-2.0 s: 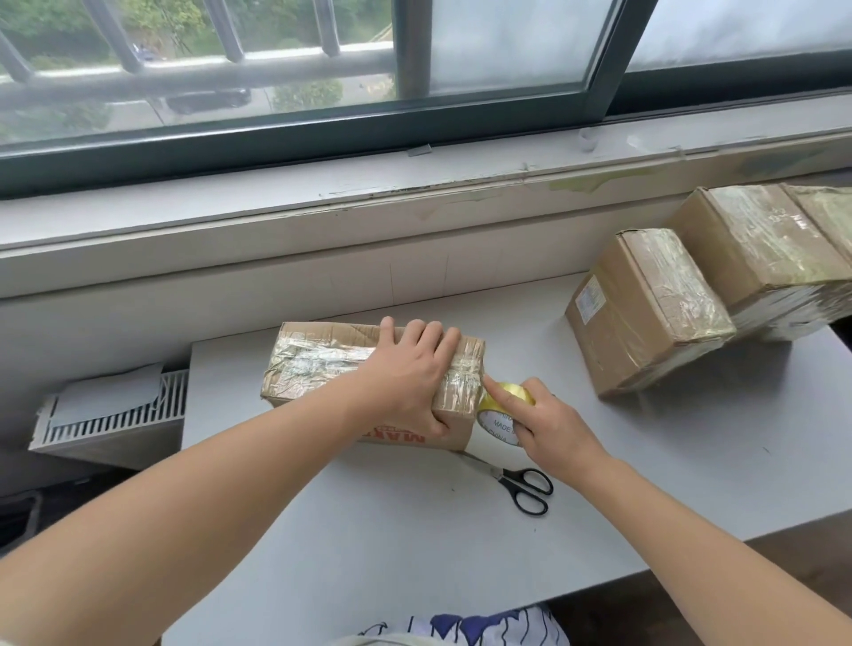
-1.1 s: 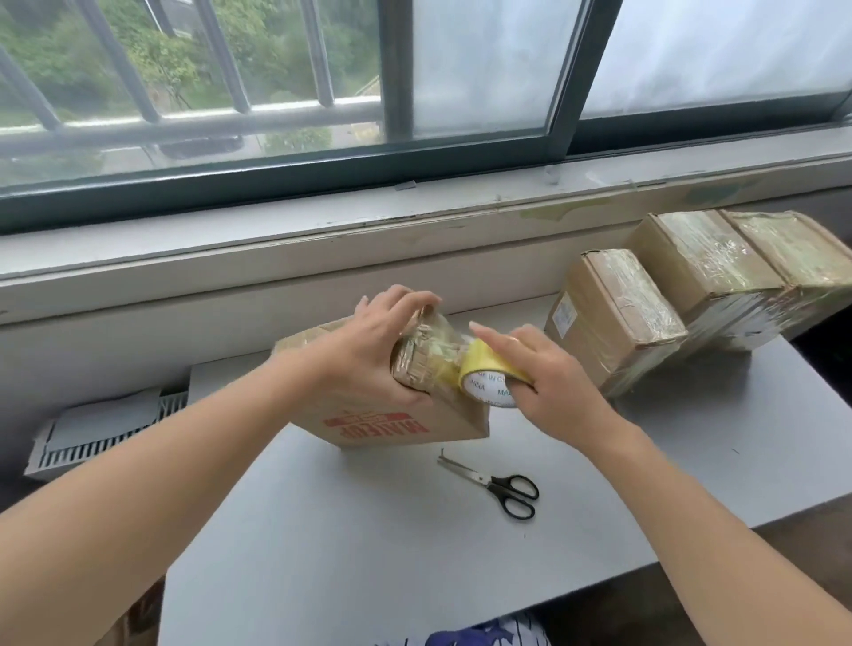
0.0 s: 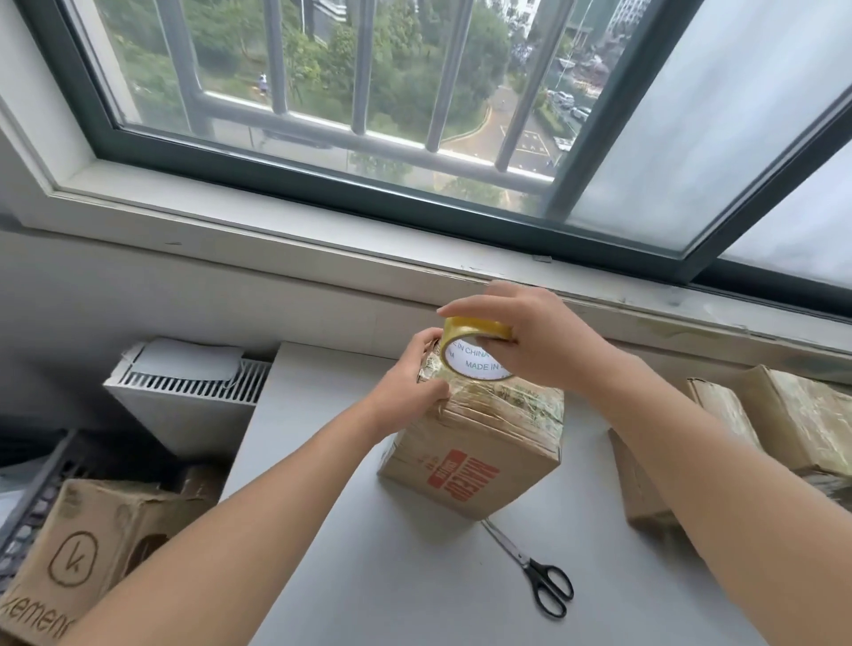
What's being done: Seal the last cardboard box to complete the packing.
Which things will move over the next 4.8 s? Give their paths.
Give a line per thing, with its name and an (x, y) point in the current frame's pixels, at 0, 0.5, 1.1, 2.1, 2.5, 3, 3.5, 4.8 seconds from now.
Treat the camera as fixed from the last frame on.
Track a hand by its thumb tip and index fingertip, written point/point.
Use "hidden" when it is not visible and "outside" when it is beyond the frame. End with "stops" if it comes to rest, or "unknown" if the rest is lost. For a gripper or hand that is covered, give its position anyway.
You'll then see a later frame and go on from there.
yellowish packing tape roll: (478, 348) (460, 329) (524, 339) (598, 454) (614, 486) (597, 496) (595, 496) (580, 504)
left hand: (448, 388)/(452, 336) (472, 377)/(455, 341) (485, 378)/(453, 362) (472, 396)/(443, 369) (474, 392)/(446, 375) (455, 406)/(446, 371) (438, 359)/(449, 381) (417, 360)/(434, 389)
right hand: (473, 336)/(442, 311) (445, 307)/(418, 294) (508, 309)/(461, 307) (580, 421)/(522, 400) (582, 448)/(542, 411) (579, 461)/(542, 421) (579, 460)/(544, 418) (566, 472)/(537, 427)

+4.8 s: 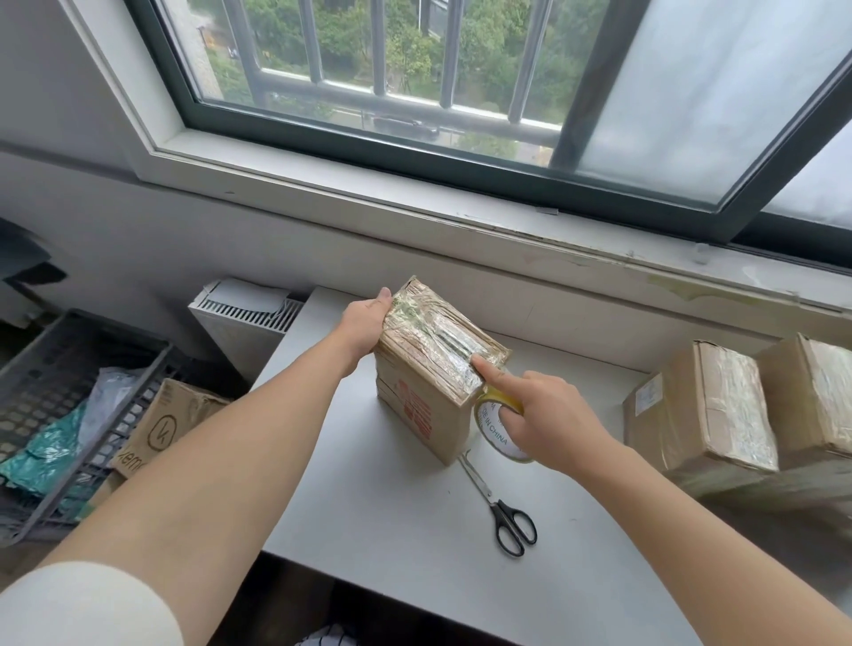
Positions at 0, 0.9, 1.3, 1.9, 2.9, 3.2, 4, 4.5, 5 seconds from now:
cardboard box with red lettering: (435, 370) (451, 377) (472, 391) (431, 392) (419, 388) (426, 393) (465, 360) (400, 334) (399, 333)
yellowish packing tape roll: (506, 424) (529, 406) (459, 342) (369, 350) (539, 403) (534, 408) (516, 310) (479, 309) (521, 357)
left hand: (388, 287)/(404, 317) (470, 412)/(530, 332) (435, 402)/(453, 316) (378, 409)/(373, 344) (345, 405)/(361, 337) (381, 417)/(379, 326) (475, 379)/(479, 277) (359, 360)/(372, 282) (350, 354)/(373, 278)
right hand: (500, 395)/(473, 347) (531, 393)/(510, 334) (468, 350)/(439, 289) (374, 360)/(357, 315) (542, 414)/(508, 380) (534, 417)/(507, 382) (526, 319)/(545, 251) (495, 306)/(437, 271) (526, 367)/(492, 323)

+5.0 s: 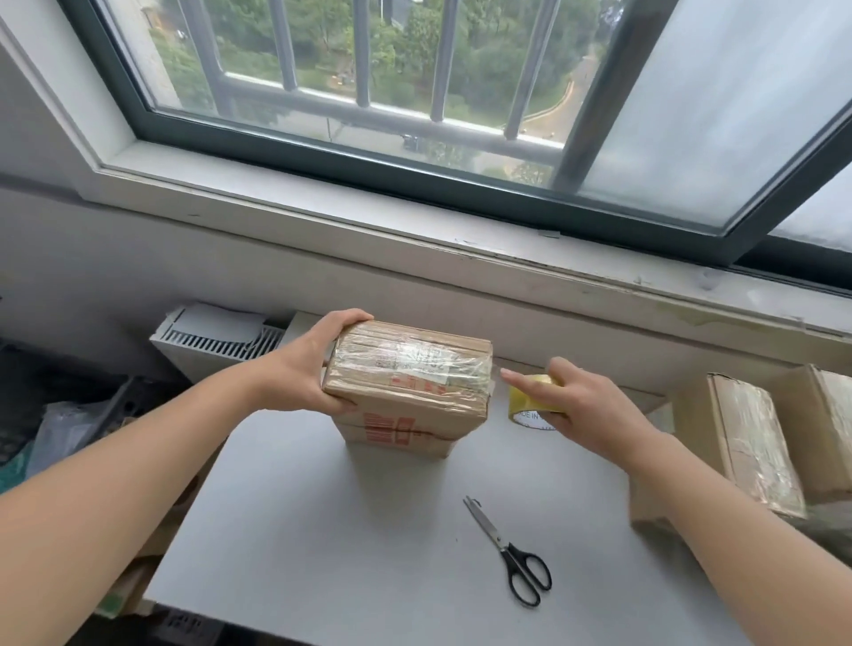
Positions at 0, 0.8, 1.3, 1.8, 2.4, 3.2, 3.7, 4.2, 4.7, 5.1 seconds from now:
cardboard box with red lettering: (407, 388) (361, 365) (387, 408) (368, 398) (373, 397) (367, 402) stops
yellowish packing tape roll: (537, 402) (461, 401) (364, 369) (484, 351) (529, 410) (488, 434) (488, 439) (492, 437) (487, 439) (489, 444)
left hand: (350, 411)/(372, 322) (427, 413)/(455, 341) (329, 431)/(329, 343) (310, 425)/(317, 343) (309, 428)/(320, 342) (372, 437)/(353, 333) (484, 465)/(473, 370) (316, 421)/(327, 357) (385, 436)/(390, 380) (317, 411)/(324, 355)
right hand: (540, 410)/(506, 368) (465, 406)/(442, 352) (374, 378)/(340, 319) (451, 335)/(476, 335) (503, 388)/(544, 404) (470, 407)/(496, 430) (472, 411)/(498, 433) (472, 406)/(500, 432) (469, 409)/(494, 434) (469, 412)/(496, 439)

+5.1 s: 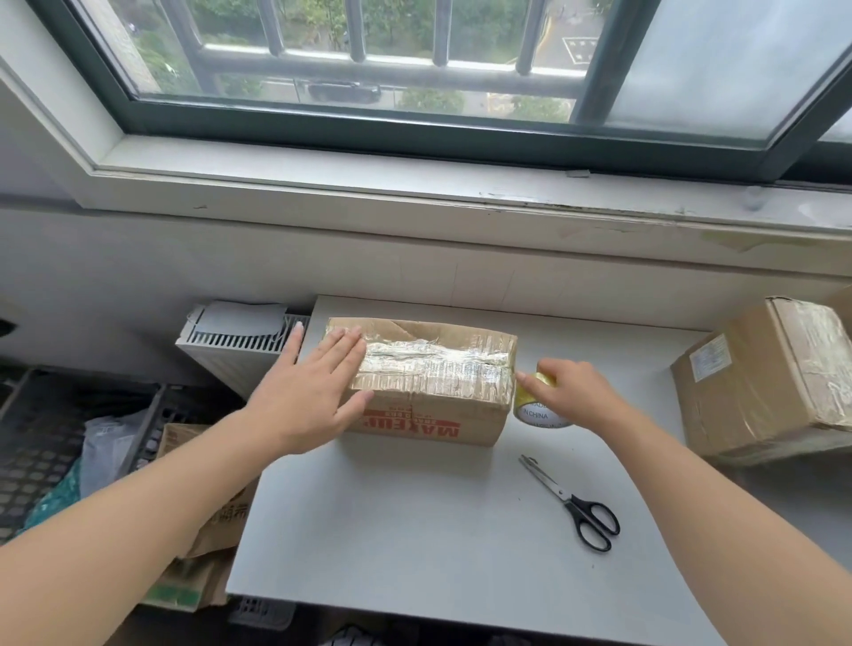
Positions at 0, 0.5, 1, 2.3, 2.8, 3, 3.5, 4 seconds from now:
cardboard box with red lettering: (418, 380) (418, 380) (411, 365) (402, 343) (404, 339) (414, 341) (417, 342) (430, 343)
yellowish packing tape roll: (543, 401) (536, 407) (542, 409) (393, 273) (476, 315) (497, 343) (500, 346) (510, 423)
left hand: (371, 390)/(363, 334) (546, 423)/(538, 377) (497, 425)/(511, 316) (376, 297)/(379, 254) (376, 297)/(371, 265) (382, 295)/(384, 263) (387, 290)/(391, 256) (393, 290)/(398, 260)
right hand: (518, 372)/(549, 395) (526, 383)/(548, 398) (519, 377)/(552, 402) (374, 236)/(388, 273) (444, 259)/(495, 299) (472, 287)/(518, 324) (476, 286)/(511, 328) (489, 360)/(527, 403)

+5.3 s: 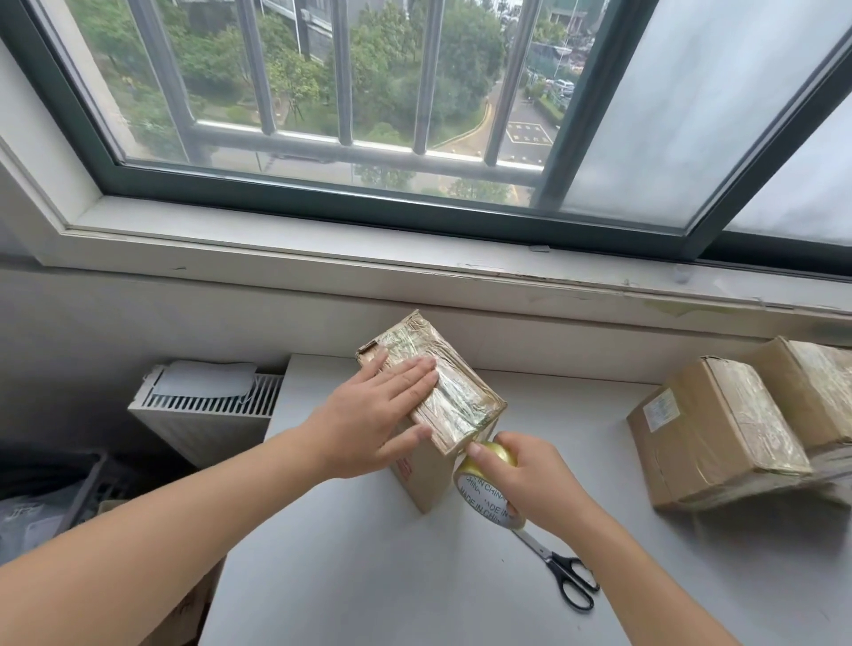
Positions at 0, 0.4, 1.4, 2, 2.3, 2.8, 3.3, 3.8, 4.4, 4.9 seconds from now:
cardboard box with red lettering: (429, 406) (429, 406) (479, 471) (417, 444) (418, 442) (422, 445) (412, 441) (456, 434) (441, 439) (436, 437)
yellowish packing tape roll: (490, 486) (494, 487) (473, 432) (558, 469) (573, 476) (557, 490) (553, 493) (561, 439) (515, 412) (582, 446)
left hand: (429, 421)/(431, 370) (456, 447)/(454, 387) (418, 467)/(433, 392) (344, 464)/(355, 390) (341, 462)/(355, 390) (352, 464)/(355, 378) (508, 524)/(517, 420) (503, 458)/(515, 385) (393, 452)/(403, 366) (384, 457)/(399, 365)
right hand: (470, 443)/(485, 472) (475, 441)/(486, 468) (452, 401)/(485, 425) (519, 439)/(568, 456) (523, 454)/(575, 463) (515, 462)/(558, 479) (514, 464)/(553, 482) (570, 395)/(583, 433) (481, 375)/(539, 385) (544, 421)/(595, 431)

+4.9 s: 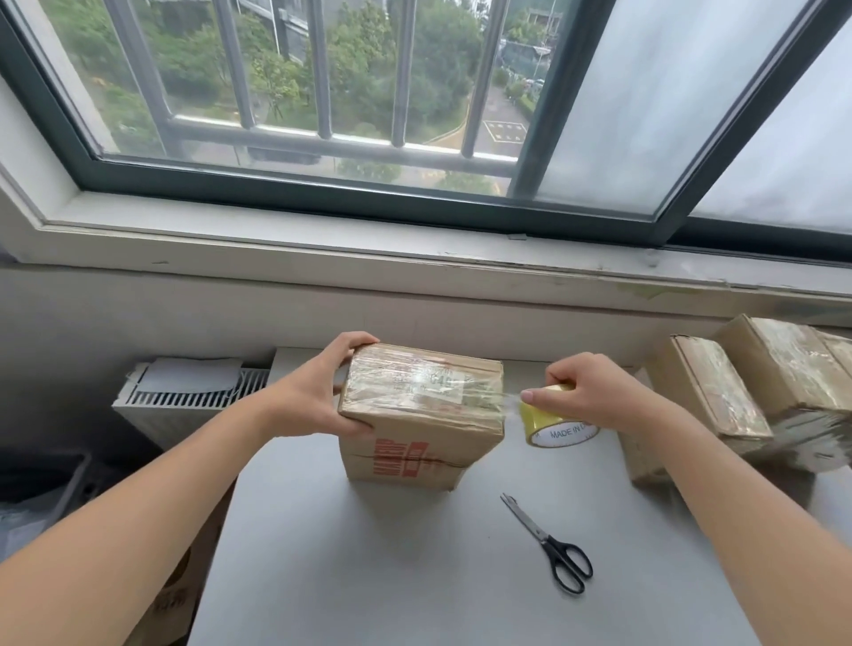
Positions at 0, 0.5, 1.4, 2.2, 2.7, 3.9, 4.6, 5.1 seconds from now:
cardboard box with red lettering: (419, 414) (421, 419) (352, 404) (402, 426) (392, 424) (398, 428) (413, 435) (413, 435)
yellowish packing tape roll: (558, 417) (533, 440) (477, 451) (471, 402) (508, 415) (552, 428) (553, 433) (570, 434)
left hand: (370, 435)/(382, 347) (384, 422)/(386, 353) (430, 471)/(462, 384) (352, 439)/(353, 366) (324, 446)/(326, 380) (329, 445)/(334, 380) (364, 401)/(365, 363) (419, 446)/(415, 381)
right hand: (522, 396)/(570, 402) (504, 414)/(547, 426) (447, 420)/(492, 439) (437, 378)/(478, 392) (463, 398)/(507, 405) (513, 410)/(562, 419) (514, 412)/(560, 422) (530, 412)/(578, 424)

